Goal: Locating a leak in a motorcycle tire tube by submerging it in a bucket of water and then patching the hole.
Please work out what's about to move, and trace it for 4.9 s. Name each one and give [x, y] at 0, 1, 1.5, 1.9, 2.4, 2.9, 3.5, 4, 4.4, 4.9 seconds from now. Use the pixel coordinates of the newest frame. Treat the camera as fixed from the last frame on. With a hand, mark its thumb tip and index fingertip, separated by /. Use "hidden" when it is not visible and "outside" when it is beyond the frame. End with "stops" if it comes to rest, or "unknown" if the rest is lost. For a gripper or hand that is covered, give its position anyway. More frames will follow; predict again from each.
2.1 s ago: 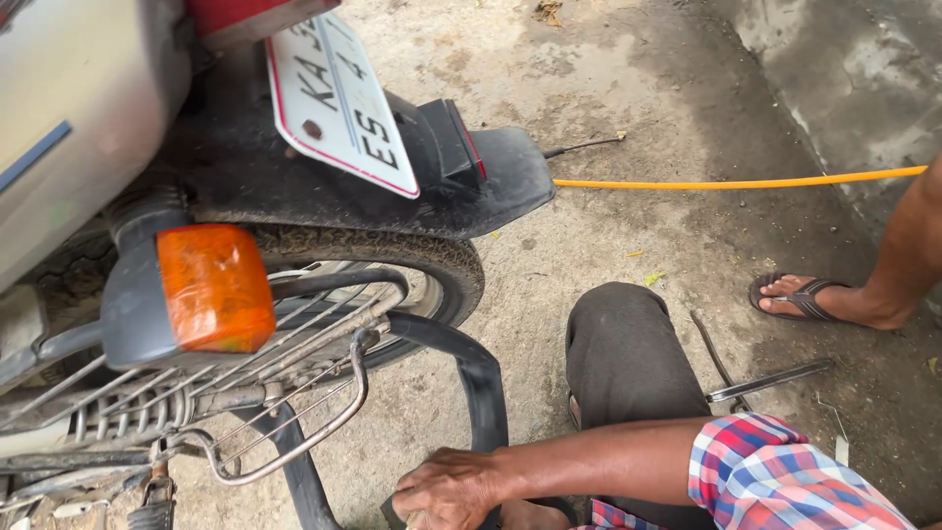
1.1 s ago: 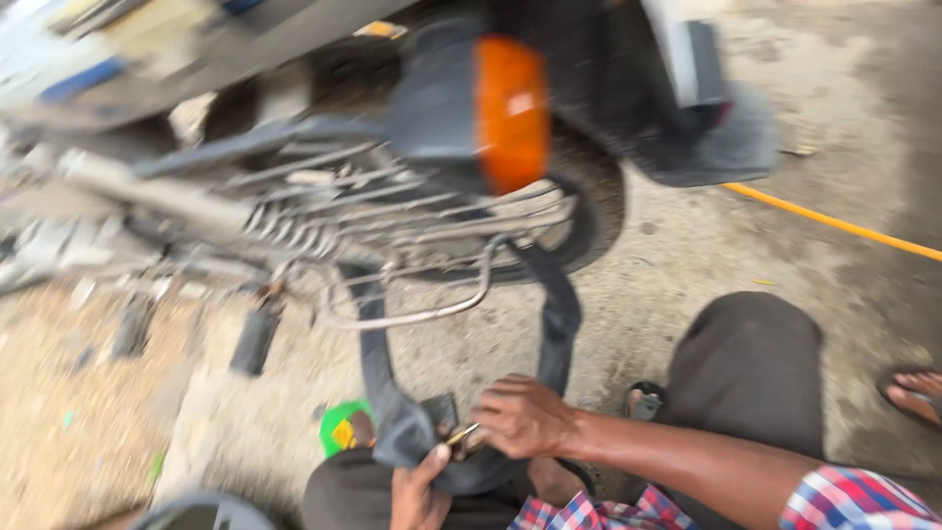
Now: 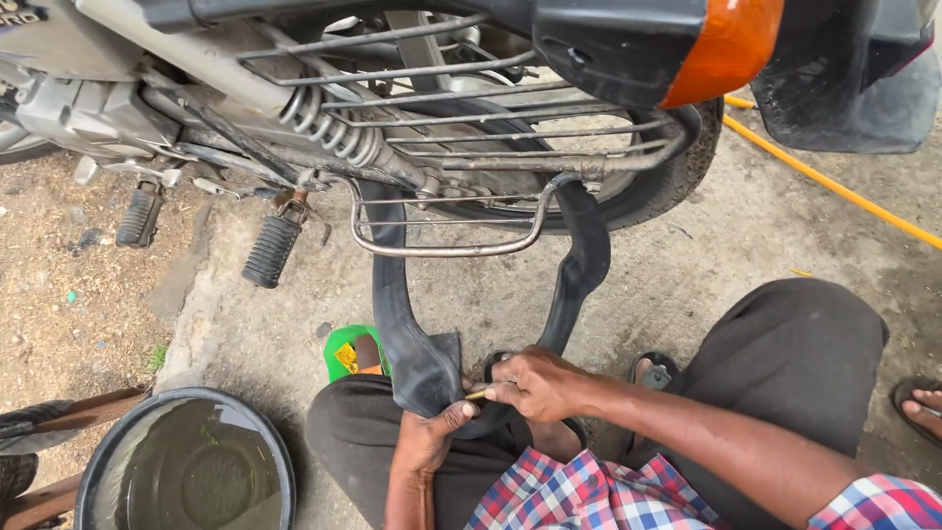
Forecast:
black rubber inner tube: [468, 415] [589, 376] [545, 355] [468, 300] [454, 280] [443, 307] stops
small orange-handled valve tool: hidden [710, 271] hidden hidden hidden hidden hidden hidden [754, 353] [786, 356]
left hand: [473, 406]/[463, 379] [405, 382]/[433, 361] [193, 385]/[240, 339] [161, 257]/[196, 235] [238, 231]/[254, 233] [314, 231]/[286, 213] [494, 286]/[472, 230] [490, 289]/[456, 229] [494, 293]/[454, 243] [499, 286]/[484, 233]
right hand: [489, 395]/[509, 394] [675, 288]/[682, 285] [685, 254]/[685, 240] [608, 258]/[607, 252] [641, 259]/[639, 246] [927, 285]/[917, 263] [746, 450]/[740, 431] [771, 402]/[775, 392] [783, 365]/[778, 367] [731, 402]/[714, 391]

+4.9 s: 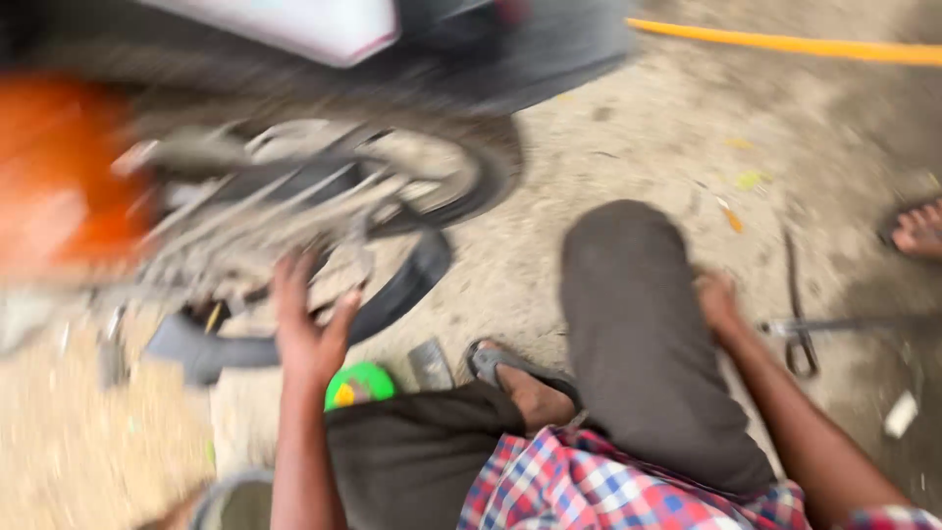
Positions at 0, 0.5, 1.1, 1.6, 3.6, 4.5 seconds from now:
green plastic repair kit container: [358, 389] [358, 389] [358, 389] [358, 389] outside [829, 405]
left hand: [353, 295]/[311, 255] [428, 493]/[430, 499] [447, 485]/[455, 471] [419, 480]/[431, 470] outside [435, 474]/[423, 424]
right hand: [698, 279]/[683, 273] [593, 221]/[574, 206] [631, 443]/[628, 436] [603, 465]/[611, 474] outside [881, 417]/[902, 415]

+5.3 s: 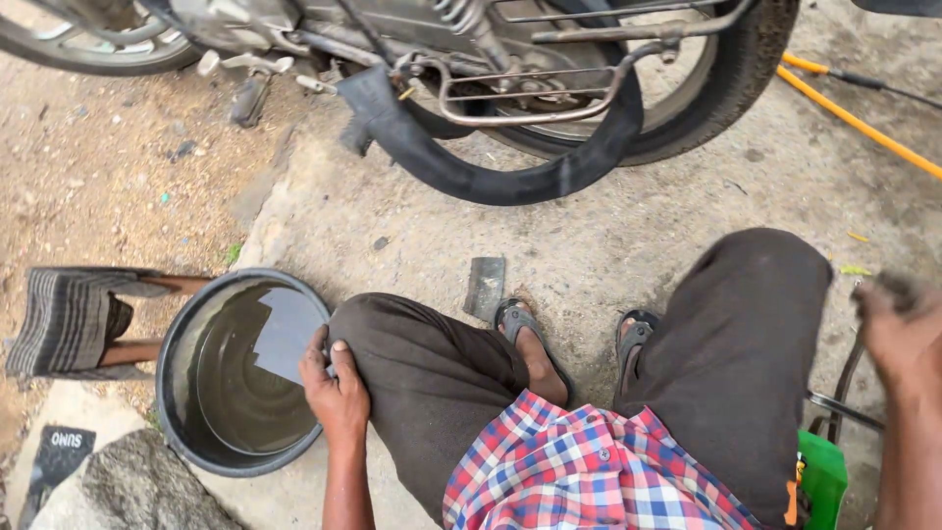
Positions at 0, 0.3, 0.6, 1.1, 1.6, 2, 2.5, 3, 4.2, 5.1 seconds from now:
round black water basin: [247, 372] [247, 372] [247, 372] [247, 372] [263, 328] [285, 337] [286, 329] [298, 346] [334, 343] [533, 262]
left hand: [341, 346]/[325, 331] [364, 437]/[378, 433] [259, 496]/[259, 489] [125, 413]/[119, 419] [213, 405]/[198, 432] [253, 439]/[245, 445] [239, 425]/[234, 446] [279, 441]/[285, 446] [277, 406]/[276, 409] [460, 244]/[454, 249]
right hand: [865, 289]/[878, 281] [675, 186]/[678, 164] [515, 258]/[511, 233] [440, 312]/[437, 295] [339, 270]/[342, 257] [311, 265]/[311, 256] [343, 288]/[352, 278] [358, 343]/[369, 339] [410, 297]/[411, 288] [638, 298]/[651, 288]

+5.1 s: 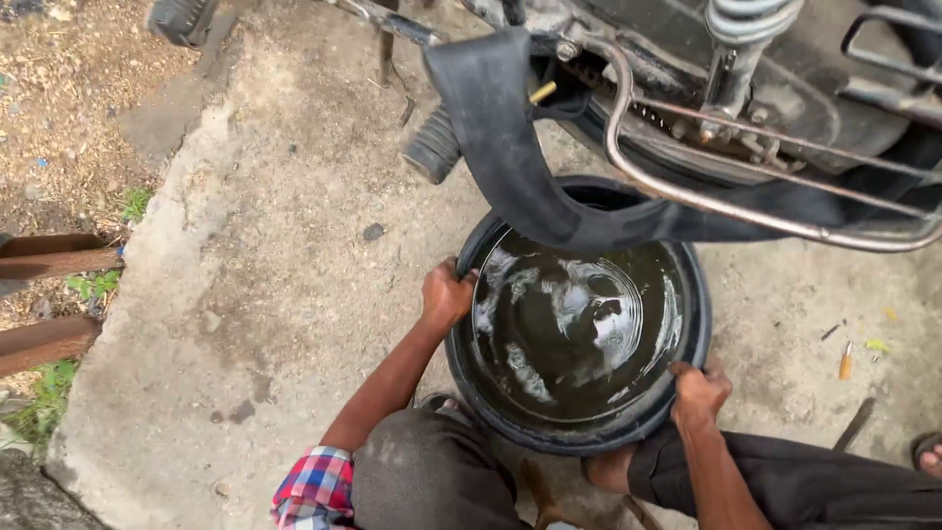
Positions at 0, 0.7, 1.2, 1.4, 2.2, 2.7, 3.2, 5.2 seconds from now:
round black water basin: [578, 317] [567, 333] stops
air inflator wand with yellow hose: hidden hidden outside outside outside outside outside [881, 211]
left hand: [474, 269]/[462, 271] [395, 255]/[370, 239] [257, 521]/[253, 462] outside/[269, 490] outside/[263, 505] [643, 446]/[601, 349] [892, 231]/[875, 174] unknown
right hand: [675, 359]/[688, 346] [722, 320]/[748, 318] [930, 359]/outside [924, 367]/outside [898, 389]/[924, 346] [841, 405]/[848, 362] outside [820, 231]/[815, 232]

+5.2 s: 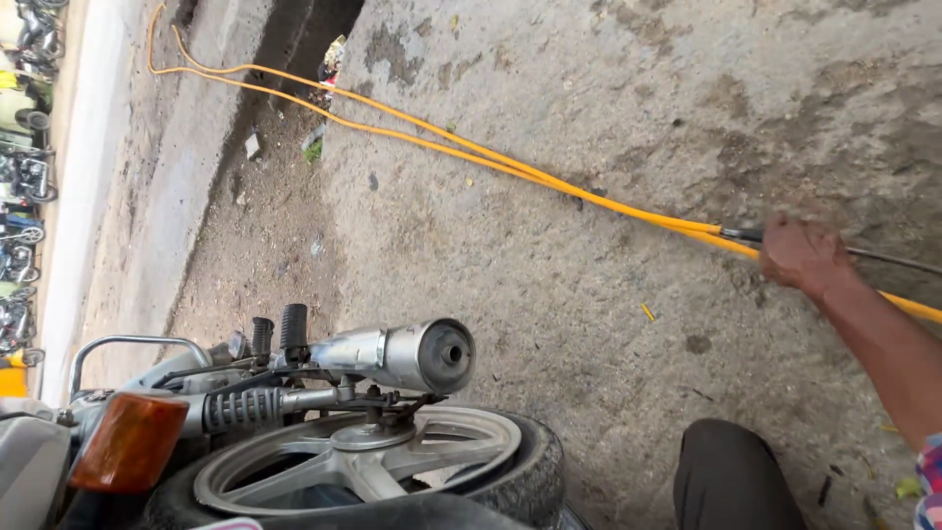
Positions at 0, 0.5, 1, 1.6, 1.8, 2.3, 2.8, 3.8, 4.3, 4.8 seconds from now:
air inflator wand with yellow hose: [765, 238] outside outside [716, 467] [735, 442] outside outside outside outside outside
right hand: [762, 258]/[772, 246] outside outside [716, 399]/[716, 397] [739, 378]/[741, 376] outside outside outside outside outside

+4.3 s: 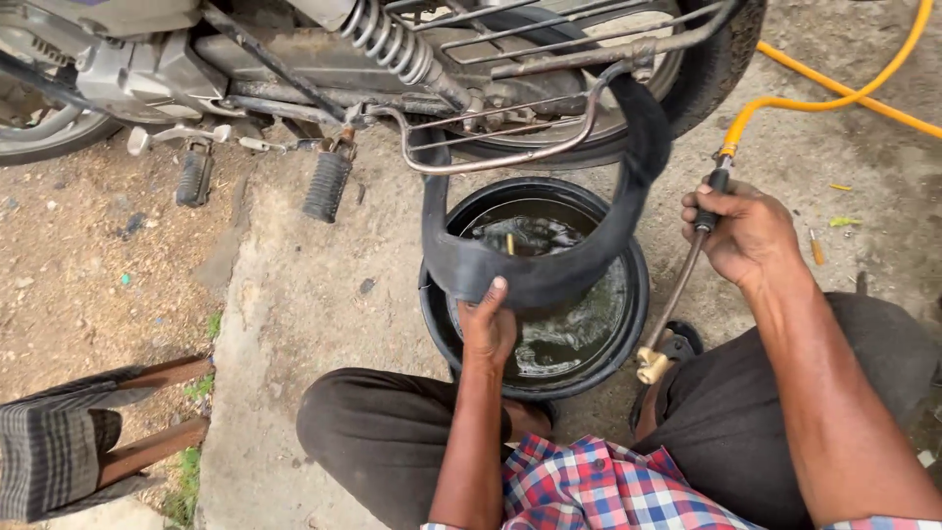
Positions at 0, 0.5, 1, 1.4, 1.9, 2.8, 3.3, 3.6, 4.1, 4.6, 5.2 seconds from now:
black rubber inner tube: [537, 280] [559, 318] [570, 325] [579, 348] [582, 344] [627, 339] [641, 352] [632, 328] [641, 330] [625, 327] [604, 294]
air inflator wand with yellow hose: [708, 209] [698, 261] [777, 216] [741, 205] [726, 210] [710, 221] [713, 225] [880, 163] [819, 238] [709, 344] [709, 344]
left hand: [494, 278]/[482, 255] [512, 287]/[524, 282] [558, 307]/[550, 290] [569, 323]/[561, 308] [562, 319]/[553, 306] [559, 321]/[556, 309] [554, 322]/[551, 318] [552, 316]/[538, 316] [559, 315]/[540, 318] [541, 319]/[527, 325] [428, 186]/[403, 187]
right hand: [706, 190]/[707, 184] [690, 248]/[692, 227] [784, 175]/[778, 179] [781, 149]/[757, 169] [772, 160]/[744, 178] [740, 174]/[728, 193] [748, 165]/[730, 182] [894, 130]/[883, 147] [804, 242]/[819, 227] [805, 251]/[806, 249] [665, 156]/[703, 102]

